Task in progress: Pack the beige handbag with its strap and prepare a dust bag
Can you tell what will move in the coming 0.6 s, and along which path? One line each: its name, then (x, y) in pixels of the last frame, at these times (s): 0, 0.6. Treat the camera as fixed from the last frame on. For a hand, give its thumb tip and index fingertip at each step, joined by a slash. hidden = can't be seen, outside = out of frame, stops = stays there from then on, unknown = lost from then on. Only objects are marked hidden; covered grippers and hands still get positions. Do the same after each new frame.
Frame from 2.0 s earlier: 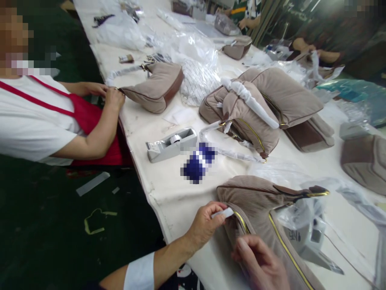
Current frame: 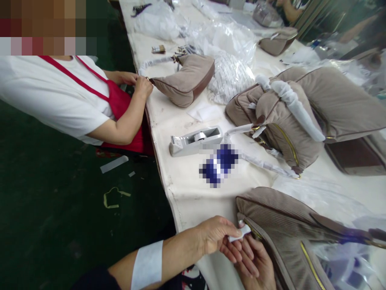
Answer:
right hand: (248, 235)/(243, 235) (261, 245)/(251, 241)

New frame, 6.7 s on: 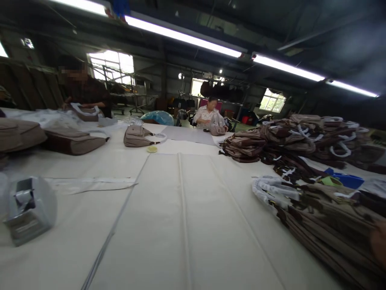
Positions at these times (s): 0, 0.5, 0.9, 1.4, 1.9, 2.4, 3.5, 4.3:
coiled dark strap: hidden hidden outside (103, 282) outside outside outside outside
large off-white dust bag sheet: (187, 217) (187, 217) (187, 217) (187, 217) (187, 217) (187, 217) (207, 214) (205, 227)

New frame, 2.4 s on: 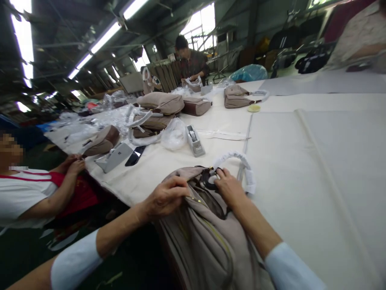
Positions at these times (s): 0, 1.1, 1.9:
flat beige handbag with gold nameplate: (205, 238) (166, 193) (164, 196)
coiled dark strap: (212, 180) (197, 170) (197, 170)
large off-white dust bag sheet: (314, 185) (292, 168) (316, 193)
left hand: (181, 196)/(190, 197) (178, 176)/(182, 176) (179, 175)/(185, 170)
right hand: (218, 184)/(214, 185) (256, 221)/(262, 219) (279, 216)/(285, 222)

